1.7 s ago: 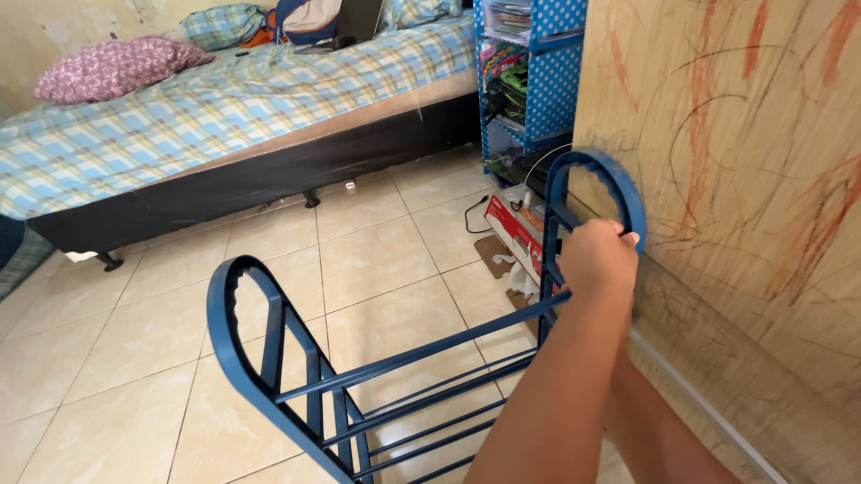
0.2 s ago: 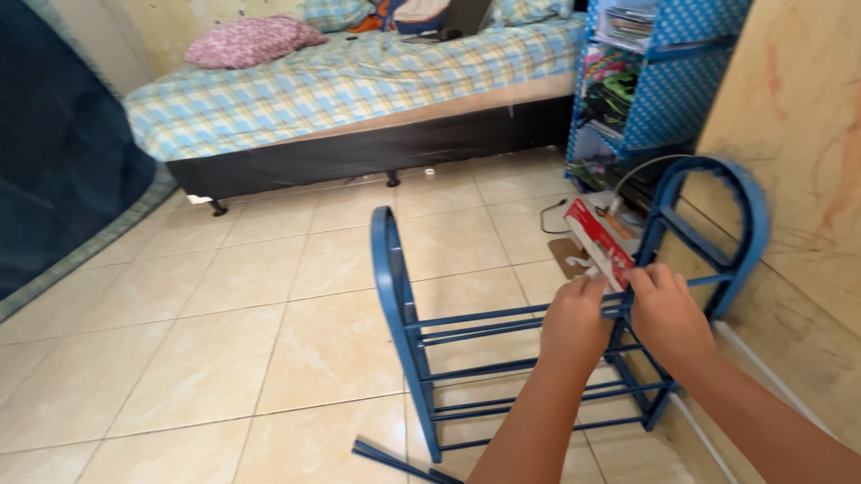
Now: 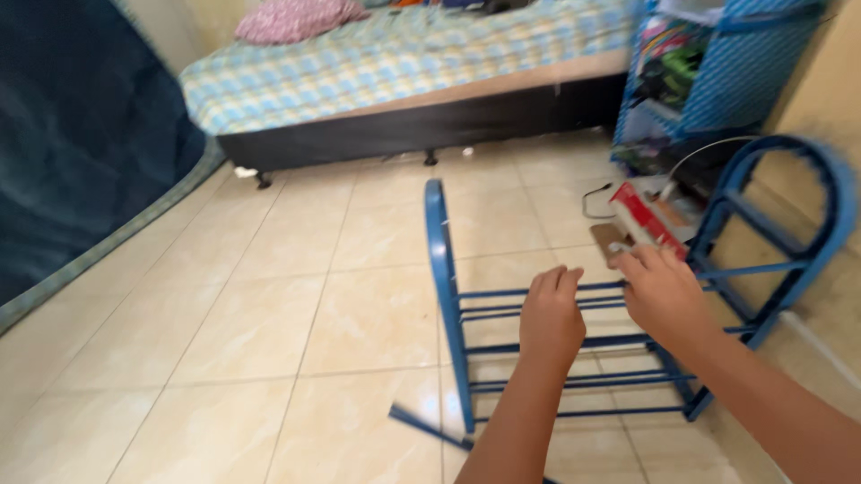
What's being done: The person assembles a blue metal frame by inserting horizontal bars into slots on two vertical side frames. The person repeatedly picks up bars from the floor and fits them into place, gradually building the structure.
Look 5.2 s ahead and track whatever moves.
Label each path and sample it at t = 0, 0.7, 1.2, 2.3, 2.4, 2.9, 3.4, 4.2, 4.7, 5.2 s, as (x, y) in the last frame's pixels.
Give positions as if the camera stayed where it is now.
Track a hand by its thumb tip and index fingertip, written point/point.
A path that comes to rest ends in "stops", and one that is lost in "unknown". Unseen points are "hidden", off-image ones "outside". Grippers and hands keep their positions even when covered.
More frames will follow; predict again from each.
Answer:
blue metal bar: (487, 473) (487, 473) (487, 473) (487, 473) (487, 473) (495, 458) (508, 465) (589, 430) (614, 373) (597, 202)
left hand: (566, 298)/(580, 269) (489, 297)/(442, 277) (476, 321)/(445, 282) (485, 400)/(446, 351) (478, 409)/(452, 358) (478, 476)/(454, 443) (483, 457)/(469, 454) (603, 437)/(590, 431) (633, 377)/(615, 384) (661, 235)/(654, 254)
right hand: (632, 281)/(613, 264) (448, 265)/(452, 253) (450, 273)/(466, 275) (497, 442)/(487, 416) (506, 450)/(498, 414) outside/(520, 468) outside/(535, 479) (584, 478)/(576, 466) (625, 426)/(619, 405) (677, 276)/(671, 256)

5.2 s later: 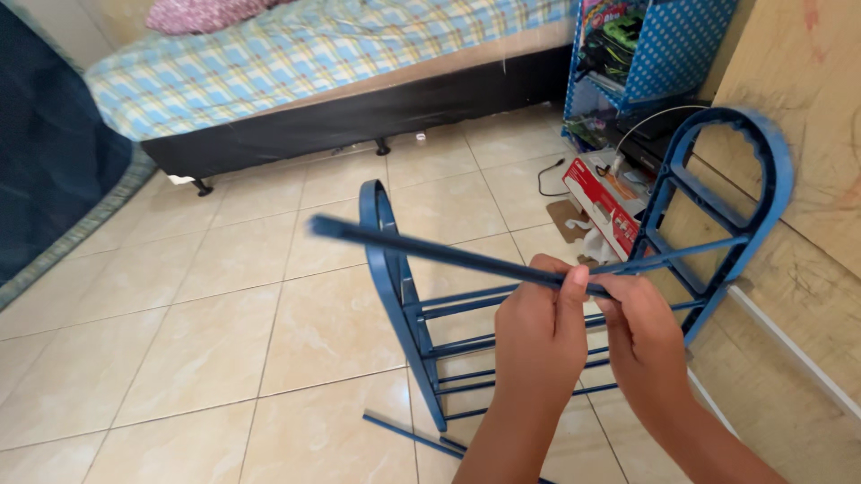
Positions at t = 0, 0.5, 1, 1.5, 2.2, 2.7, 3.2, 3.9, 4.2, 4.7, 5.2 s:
blue metal bar: (498, 266) (464, 191) (492, 214) (518, 218) (559, 223) (535, 220) (533, 227) (540, 247) stops
left hand: (580, 272)/(576, 289) (522, 171)/(538, 189) (536, 168)/(548, 189) (581, 187)/(590, 194) (575, 208)/(590, 210) (568, 203)/(584, 205) (550, 196)/(569, 202) (507, 222)/(530, 225) (507, 225)/(529, 229) (507, 221)/(529, 227) (450, 232)/(472, 237)
right hand: (604, 300)/(596, 281) (627, 184)/(640, 177) (641, 209)/(618, 211) (661, 211)/(642, 219) (684, 231)/(666, 230) (671, 224)/(652, 227) (681, 221)/(670, 219) (675, 232)/(662, 230) (677, 229)/(663, 228) (679, 233)/(668, 234) (675, 238)/(664, 237)

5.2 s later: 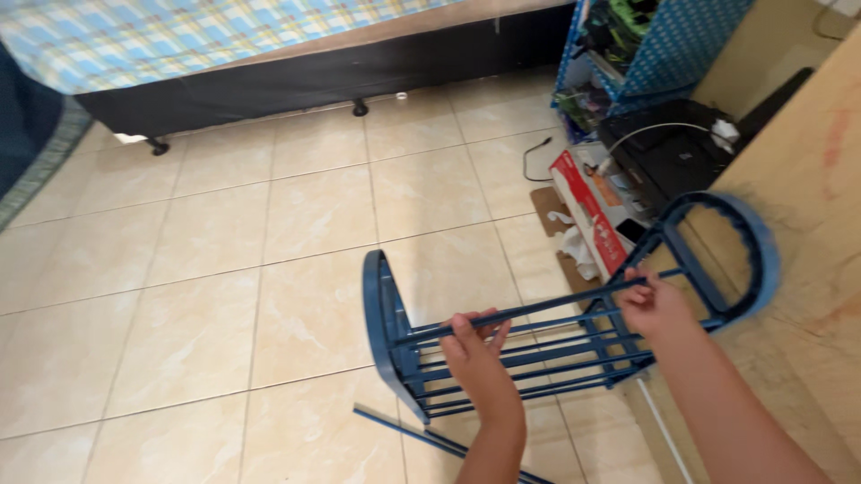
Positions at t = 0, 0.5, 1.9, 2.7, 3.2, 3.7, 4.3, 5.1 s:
blue rack frame: (552, 343) (552, 343) (542, 349) (492, 374) (493, 366) (514, 356) (534, 353) (545, 350)
blue metal bar: (538, 307) (545, 300) (540, 293) (482, 301) (488, 306) (508, 306) (543, 295) (562, 300)
left hand: (455, 318)/(474, 317) (472, 314)/(475, 307) (402, 325)/(399, 303) (386, 307)/(383, 296) (396, 326)/(387, 290) (391, 322)/(385, 303) (388, 319)/(379, 306) (390, 318)/(383, 295)
right hand: (652, 271)/(642, 269) (413, 318)/(409, 299) (417, 308)/(404, 303) (427, 311)/(424, 310) (425, 321)/(424, 322) (411, 329)/(406, 329) (424, 325)/(412, 326) (423, 334)/(409, 330)

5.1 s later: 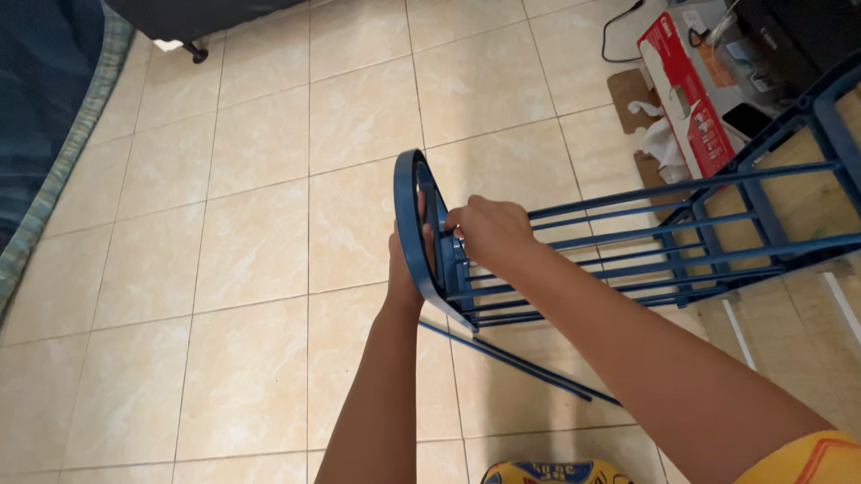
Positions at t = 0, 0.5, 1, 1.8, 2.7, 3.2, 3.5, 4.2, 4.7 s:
blue rack frame: (612, 255) (610, 253) (619, 247) (632, 259) (646, 249) (654, 244) (652, 248) (630, 231) (617, 243)
blue metal bar: (639, 195) (637, 196) (640, 191) (643, 200) (640, 194) (645, 191) (645, 192) (620, 185) (615, 196)
left hand: (428, 220)/(420, 193) (429, 221)/(421, 191) (430, 224)/(447, 229) (434, 217)/(447, 213) (409, 200)/(448, 201) (446, 224)/(420, 189) (434, 219)/(419, 188) (423, 221)/(423, 207) (395, 290)/(392, 267)
right hand: (465, 236)/(451, 232) (461, 231)/(455, 227) (461, 236)/(456, 233) (453, 241)/(453, 230) (443, 236)/(449, 230) (453, 228)/(448, 229) (457, 230)/(448, 224) (474, 241)/(457, 220) (485, 338)/(465, 336)

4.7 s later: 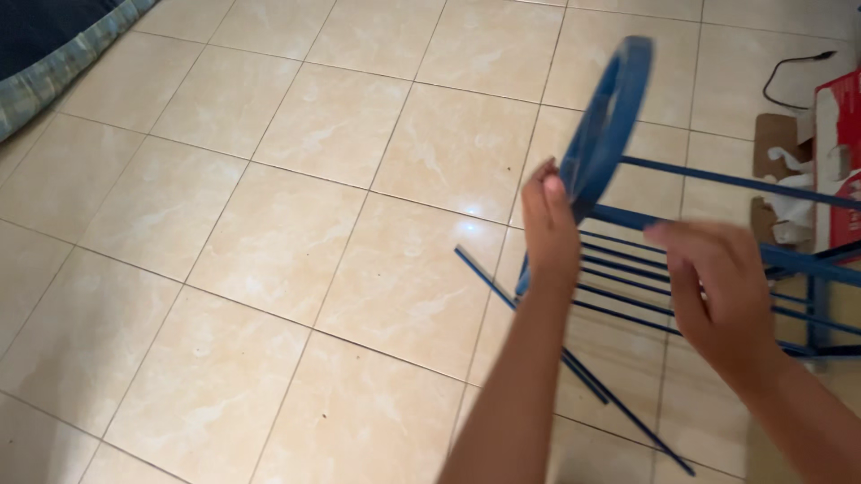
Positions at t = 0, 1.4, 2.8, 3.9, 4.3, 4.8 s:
blue rack frame: (713, 262) (764, 248) stops
blue metal bar: (531, 324) (528, 313) outside (760, 0) (765, 91) (765, 100)
left hand: (559, 177)/(550, 159) (550, 347)/(528, 335) outside outside (859, 11)/(853, 24) (823, 24)/(821, 43)
right hand: (675, 251)/(657, 238) (567, 361)/(566, 350) (843, 363)/(850, 338) outside outside outside

